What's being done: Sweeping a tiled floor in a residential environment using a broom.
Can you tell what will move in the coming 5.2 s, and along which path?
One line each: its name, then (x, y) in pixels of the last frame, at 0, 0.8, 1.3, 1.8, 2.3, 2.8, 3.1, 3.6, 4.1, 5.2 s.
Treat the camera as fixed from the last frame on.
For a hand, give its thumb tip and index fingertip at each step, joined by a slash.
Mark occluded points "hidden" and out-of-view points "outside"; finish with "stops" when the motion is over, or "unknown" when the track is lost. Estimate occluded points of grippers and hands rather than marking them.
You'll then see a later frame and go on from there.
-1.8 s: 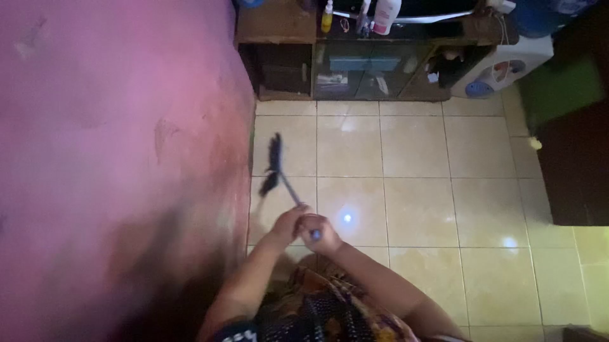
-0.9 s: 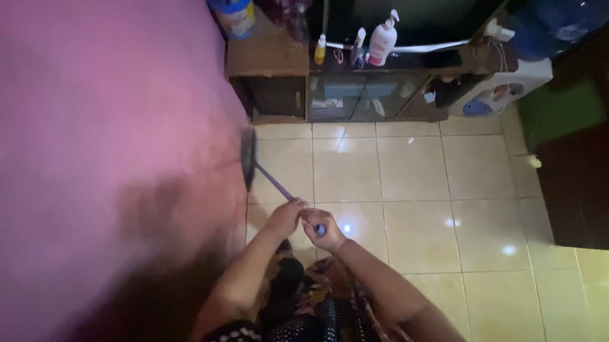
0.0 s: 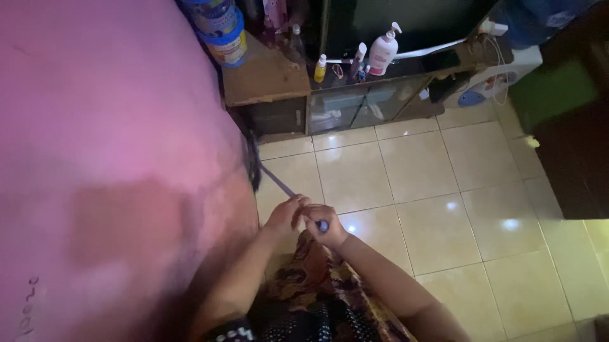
broom with blue handle and black bristles: (283, 186) (287, 183) (354, 191) (296, 187) (298, 193) (340, 178) (359, 180) (294, 193) (374, 200) (462, 189)
left hand: (301, 204)/(305, 210) (308, 211)/(314, 203) (356, 229)/(362, 226) (319, 211)/(326, 206) (329, 236)/(327, 214) (359, 202)/(363, 200) (367, 215)/(372, 218) (311, 217)/(317, 210) (343, 228)/(346, 216) (435, 208)/(430, 208)
right hand: (307, 217)/(315, 226) (310, 223)/(317, 234) (349, 239)/(354, 247) (326, 214)/(324, 219) (323, 232)/(323, 241) (362, 202)/(360, 207) (380, 228)/(372, 233) (311, 214)/(308, 221) (379, 225)/(378, 223) (467, 211)/(470, 212)

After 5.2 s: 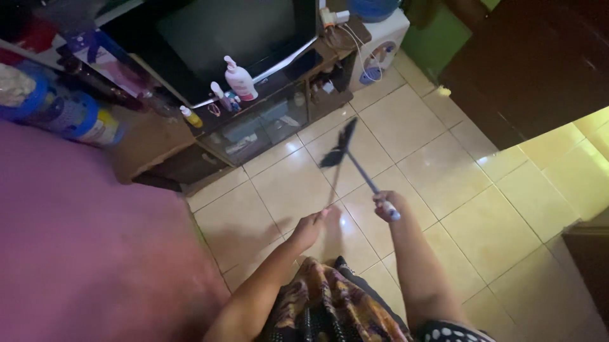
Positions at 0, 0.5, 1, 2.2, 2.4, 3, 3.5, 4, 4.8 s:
broom with blue handle and black bristles: (364, 177) (315, 198) (416, 211) (361, 262) (303, 278) (440, 261) (360, 306) (475, 279) outside
left hand: (324, 213)/(327, 212) (346, 214)/(347, 210) (358, 236)/(360, 233) (332, 308)/(339, 288) (331, 305)/(338, 282) (402, 322)/(404, 303) (393, 323)/(395, 301) outside/(432, 330) outside
right hand: (376, 195)/(378, 195) (343, 225)/(342, 226) (415, 239)/(417, 238) (374, 306)/(369, 292) (334, 306)/(332, 302) (442, 290)/(444, 290) (406, 325)/(398, 324) (480, 303)/(481, 305) outside

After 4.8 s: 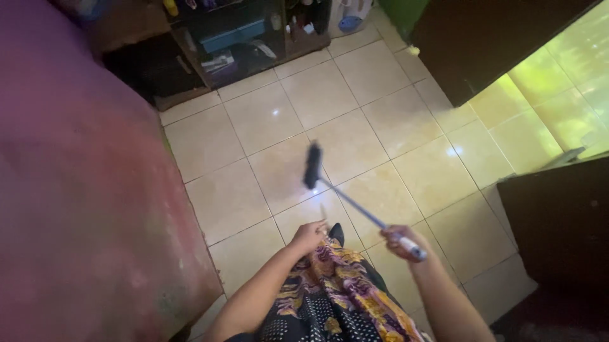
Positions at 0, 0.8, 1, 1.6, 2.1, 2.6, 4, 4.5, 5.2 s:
broom with blue handle and black bristles: (358, 206) (345, 239) (421, 232) (366, 237) (427, 225) (346, 287) (481, 266) (536, 300) (555, 286)
left hand: (325, 232)/(326, 220) (343, 244)/(344, 236) (381, 253)/(382, 243) (385, 267)/(380, 247) (389, 279)/(387, 260) (359, 301)/(356, 295) (501, 279)/(506, 293) (536, 307)/(534, 318) (534, 290)/(538, 300)
right hand: (387, 227)/(389, 230) (383, 255)/(386, 262) (452, 254)/(451, 259) (392, 254)/(387, 259) (444, 242)/(444, 246) (379, 311)/(375, 306) (494, 286)/(491, 292) (537, 305)/(534, 319) (546, 306)/(551, 314)

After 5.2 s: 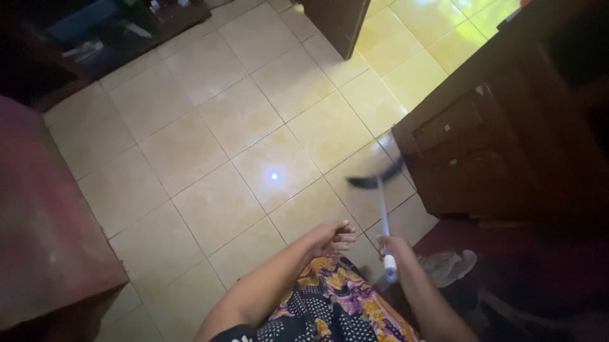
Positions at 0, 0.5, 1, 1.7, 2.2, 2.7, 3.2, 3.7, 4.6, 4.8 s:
broom with blue handle and black bristles: (384, 217) (369, 172) (354, 138) (399, 101) (399, 88) (283, 196) (351, 147) (264, 187) (260, 187) (251, 180)
left hand: (346, 222)/(353, 231) (349, 200)/(355, 205) (346, 160)/(356, 168) (405, 136)/(400, 150) (408, 107)/(408, 117) (311, 190)/(318, 195) (360, 158)/(367, 159) (295, 195)/(306, 194) (288, 191)/(296, 192) (269, 168)/(280, 172)
right hand: (377, 237)/(380, 244) (371, 197)/(370, 197) (354, 163)/(352, 163) (404, 150)/(396, 154) (397, 119)/(395, 121) (312, 198)/(301, 195) (375, 161)/(376, 171) (300, 199)/(291, 195) (283, 200)/(280, 204) (272, 186)/(277, 191)

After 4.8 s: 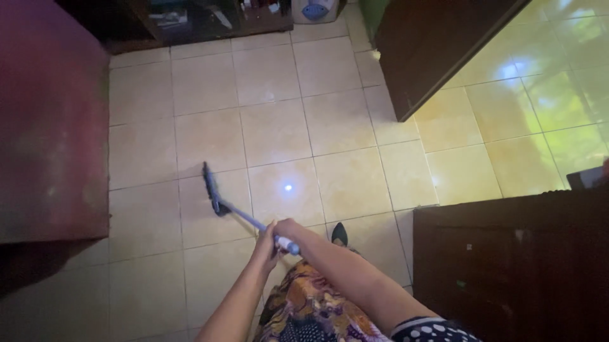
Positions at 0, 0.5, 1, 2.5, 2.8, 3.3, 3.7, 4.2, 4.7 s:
broom with blue handle and black bristles: (251, 220) (388, 179) (309, 150) (279, 83) (228, 79) (290, 49) (255, 36) (247, 36) (234, 3)
left hand: (272, 218)/(282, 224) (403, 202)/(403, 209) (339, 173)/(335, 174) (277, 97)/(285, 107) (250, 91)/(249, 98) (306, 63)/(306, 73) (260, 51)/(265, 57) (259, 48)/(258, 57) (241, 20)/(244, 34)
right hand: (268, 234)/(271, 242) (397, 207)/(392, 214) (329, 181)/(323, 181) (275, 117)/(268, 122) (248, 110)/(242, 115) (292, 72)/(289, 77) (258, 69)/(256, 70) (257, 60)/(255, 64) (236, 30)/(233, 31)

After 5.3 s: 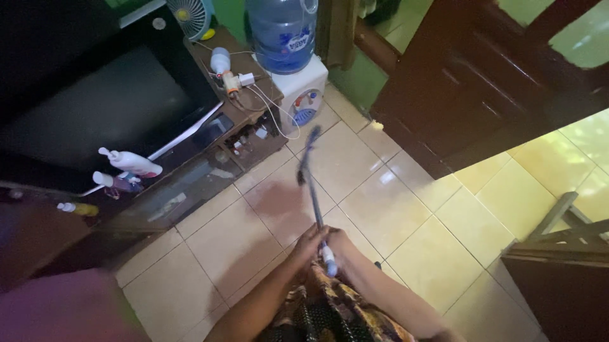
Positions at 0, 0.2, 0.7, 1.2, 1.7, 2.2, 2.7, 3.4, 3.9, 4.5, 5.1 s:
broom with blue handle and black bristles: (316, 207) (309, 192) (334, 213) (352, 164) (393, 153) (374, 74) (347, 67) (346, 82) (385, 155) (389, 116) (359, 97)
left hand: (328, 226)/(334, 228) (322, 210)/(329, 217) (335, 227)/(338, 233) (366, 167)/(380, 179) (409, 159)/(413, 172) (376, 98)/(384, 94) (357, 81)/(363, 94) (361, 108)/(360, 125) (405, 172)/(402, 186) (396, 150)/(400, 159) (360, 137)/(363, 143)
right hand: (321, 230)/(315, 228) (326, 218)/(320, 219) (353, 241)/(350, 239) (370, 173)/(367, 175) (402, 173)/(401, 177) (386, 97)/(380, 94) (359, 93)/(356, 95) (355, 111)/(353, 114) (391, 195)/(387, 192) (405, 158)/(399, 146) (354, 137)/(349, 130)

